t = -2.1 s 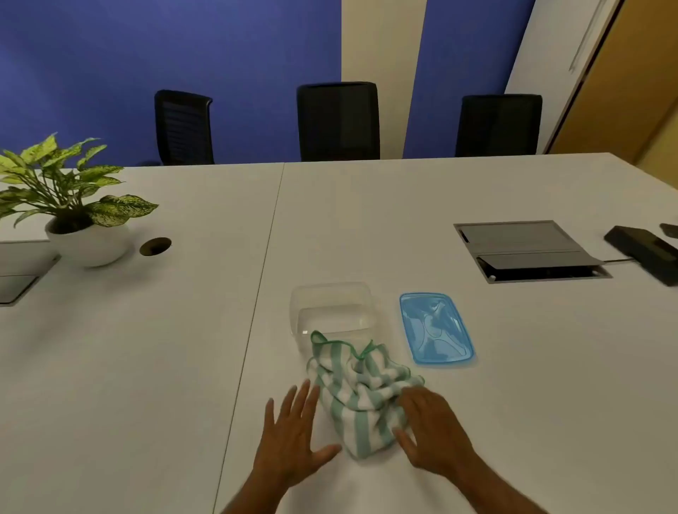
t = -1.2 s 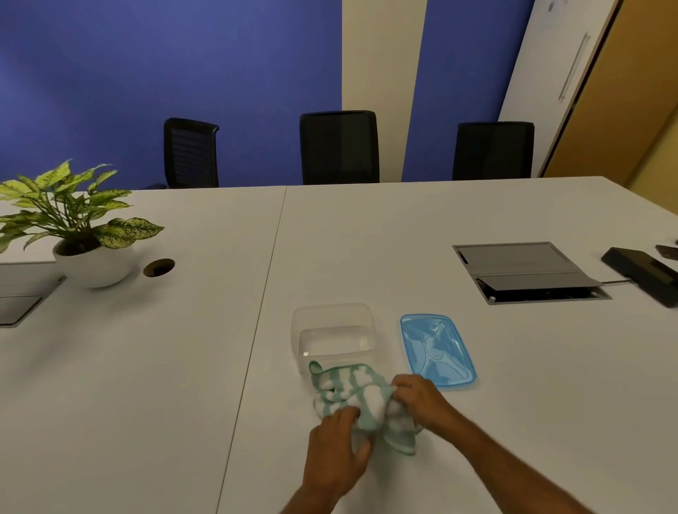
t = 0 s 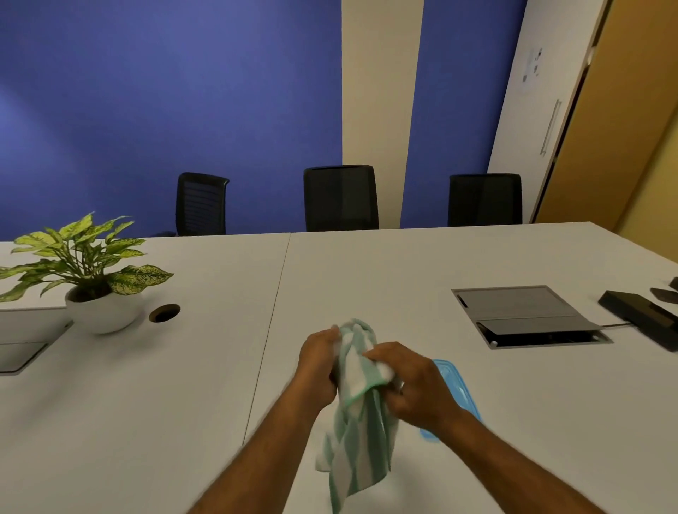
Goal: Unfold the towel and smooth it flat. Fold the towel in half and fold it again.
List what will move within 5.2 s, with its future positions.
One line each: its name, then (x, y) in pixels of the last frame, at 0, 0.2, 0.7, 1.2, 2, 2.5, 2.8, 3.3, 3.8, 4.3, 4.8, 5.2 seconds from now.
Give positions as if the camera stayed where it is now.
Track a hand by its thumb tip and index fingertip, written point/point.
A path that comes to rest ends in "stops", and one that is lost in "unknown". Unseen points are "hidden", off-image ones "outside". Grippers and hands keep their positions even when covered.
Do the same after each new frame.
green and white striped towel: (360, 415) (379, 398) (382, 375) (343, 365) (361, 327) (361, 335) (385, 338) (378, 333) (361, 307) (281, 305) (276, 326) (314, 313)
left hand: (340, 325)/(354, 334) (346, 314)/(345, 314) (357, 335)/(364, 330) (369, 277)/(370, 279) (237, 303)/(246, 307) (258, 299)/(265, 282) (364, 194)/(354, 193) (364, 197)/(360, 204) (277, 172)/(275, 182) (243, 170)/(244, 183) (317, 185)/(316, 191) (294, 166)/(290, 174)
right hand: (377, 380)/(367, 355) (384, 327)/(391, 340) (405, 295)/(398, 312) (378, 311)/(378, 298) (436, 231)/(426, 230) (410, 197)/(404, 194) (362, 197)/(366, 196) (366, 209)/(372, 210) (433, 231)/(435, 227) (444, 225)/(443, 224) (317, 210)/(315, 195) (333, 235)/(337, 236)

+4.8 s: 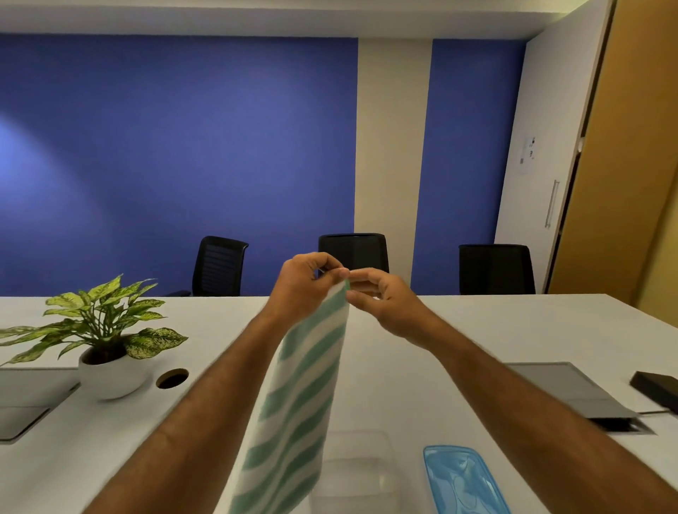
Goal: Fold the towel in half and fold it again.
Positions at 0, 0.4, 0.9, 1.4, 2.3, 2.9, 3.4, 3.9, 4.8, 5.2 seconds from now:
green and white striped towel: (299, 408) (338, 395) (334, 382) (376, 372) (371, 403) (368, 404) (383, 380) (394, 372) (377, 384) (385, 387)
left hand: (345, 268)/(344, 273) (325, 251)/(321, 258) (299, 235)/(296, 244) (277, 238)/(277, 252) (355, 260)/(353, 273) (348, 247)/(367, 269) (348, 296)/(343, 273) (346, 295)/(332, 291) (378, 268)/(363, 249) (391, 269)/(393, 269)
right hand: (345, 291)/(344, 277) (360, 316)/(361, 316) (418, 371)/(413, 372) (468, 278)/(458, 280) (372, 269)/(371, 276) (361, 273)/(361, 268) (386, 257)/(380, 257) (407, 263)/(400, 264) (393, 270)/(389, 271) (397, 272)/(403, 266)

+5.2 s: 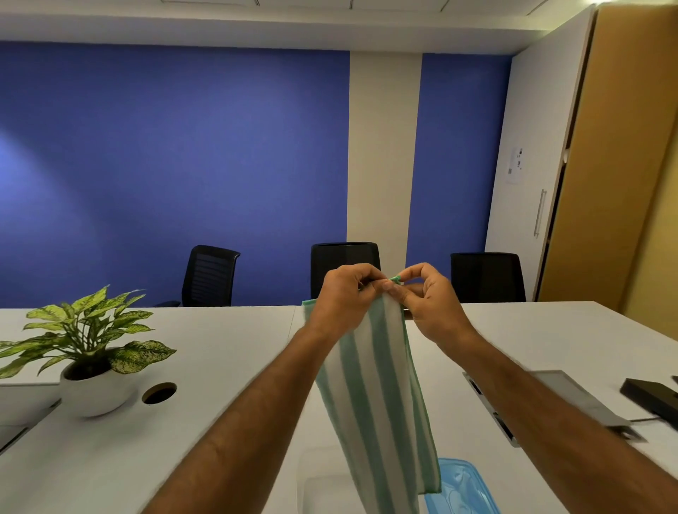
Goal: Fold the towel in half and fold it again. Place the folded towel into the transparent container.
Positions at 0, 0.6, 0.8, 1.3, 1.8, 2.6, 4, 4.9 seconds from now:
green and white striped towel: (378, 403) (348, 399) (351, 400) (342, 388) (326, 368) (319, 374) (358, 390) (361, 399)
left hand: (383, 281)/(385, 280) (384, 270)/(382, 274) (384, 272)/(380, 274) (357, 240)/(353, 248) (328, 212)/(324, 221) (276, 218)/(273, 228) (233, 385)/(240, 342) (231, 415)/(242, 365)
right hand: (389, 285)/(396, 278) (383, 305)/(390, 300) (380, 307)/(382, 303) (373, 388)/(376, 393) (374, 472)/(377, 464) (418, 485)/(426, 472) (485, 377)/(474, 362) (505, 401)/(475, 361)

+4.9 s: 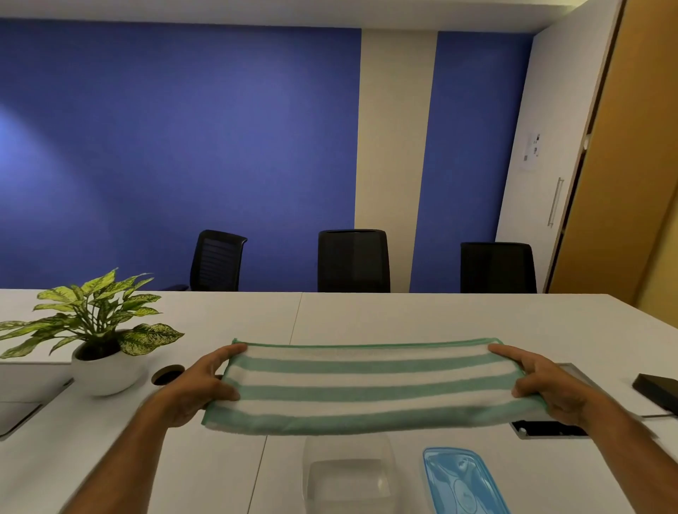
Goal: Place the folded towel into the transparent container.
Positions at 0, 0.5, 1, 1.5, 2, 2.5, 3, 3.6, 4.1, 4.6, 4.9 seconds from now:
green and white striped towel: (369, 388) (364, 416) (366, 415) (358, 416) (351, 416) (364, 421) (348, 440) (380, 405) (369, 399) (368, 382) (378, 379)
left hand: (238, 400)/(249, 351) (293, 366)/(293, 325) (366, 362)/(356, 317) (368, 345)/(364, 316) (370, 305)/(353, 294) (374, 365)/(370, 352) (372, 370)/(370, 369) (329, 408)/(322, 392) (319, 378)/(303, 365) (315, 342)/(291, 330) (322, 345)/(326, 334)
right hand: (518, 395)/(487, 353) (458, 374)/(439, 329) (374, 372)/(373, 318) (360, 376)/(363, 328) (364, 358)/(362, 326) (381, 325)/(382, 341) (376, 370)/(365, 353) (405, 341)/(400, 333) (422, 349)/(420, 343) (436, 353)/(426, 353) (434, 350)/(429, 346)

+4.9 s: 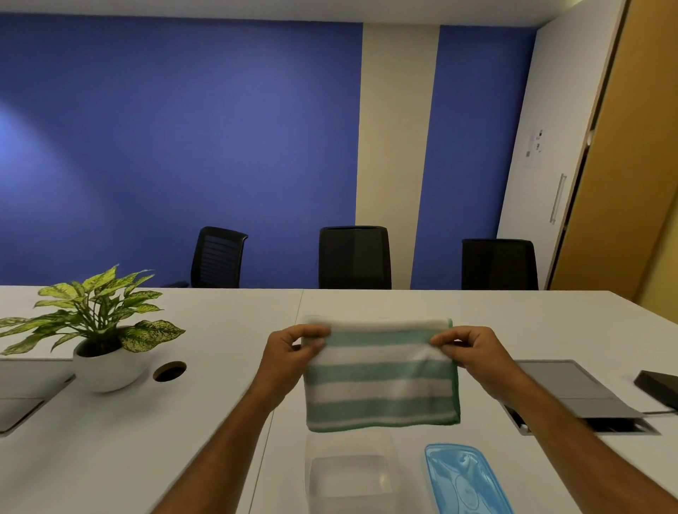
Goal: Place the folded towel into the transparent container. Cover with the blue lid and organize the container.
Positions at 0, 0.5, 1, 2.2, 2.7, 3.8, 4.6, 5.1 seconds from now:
green and white striped towel: (381, 376) (385, 371) (386, 378) (379, 388) (382, 384) (377, 411) (359, 413) (352, 446)
left hand: (324, 342)/(328, 331) (340, 384)/(335, 337) (332, 400)/(331, 338) (394, 403)/(377, 335) (390, 385)/(374, 318) (360, 425)/(368, 373) (327, 420)/(332, 398) (324, 461)/(329, 429)
right hand: (437, 347)/(432, 343) (433, 372)/(428, 345) (444, 393)/(432, 337) (377, 387)/(373, 328) (370, 367)/(393, 316) (384, 385)/(386, 368) (392, 418)/(379, 393) (383, 461)/(374, 420)

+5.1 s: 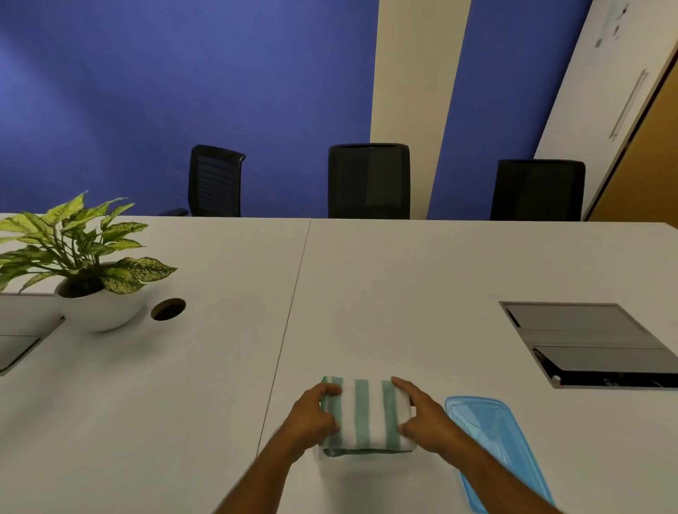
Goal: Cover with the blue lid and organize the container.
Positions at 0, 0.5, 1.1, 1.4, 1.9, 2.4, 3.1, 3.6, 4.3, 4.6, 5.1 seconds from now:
green and white striped towel: (367, 415) (364, 424) (365, 427) stops
blue plastic lid: (496, 450) (496, 450) (496, 450) (496, 450) (495, 449) (494, 435) (426, 378) (374, 416) (365, 425) (363, 423) (363, 418)
left hand: (334, 430)/(340, 392) (351, 436)/(342, 401) (351, 433)/(346, 400) (419, 393)/(401, 363) (493, 435)/(460, 420) (509, 430)/(462, 418) (386, 340)/(394, 356) (334, 391)/(333, 373) (331, 396)/(317, 386) (331, 396)/(321, 390) (329, 391)/(324, 391)
right hand: (403, 430)/(392, 381) (391, 429)/(386, 386) (388, 443)/(385, 389) (433, 380)/(436, 358) (521, 441)/(540, 448) (519, 442)/(532, 435) (472, 402)/(456, 395) (416, 400)/(416, 390) (397, 410)/(407, 401) (395, 408)/(400, 406) (396, 400)/(408, 401)

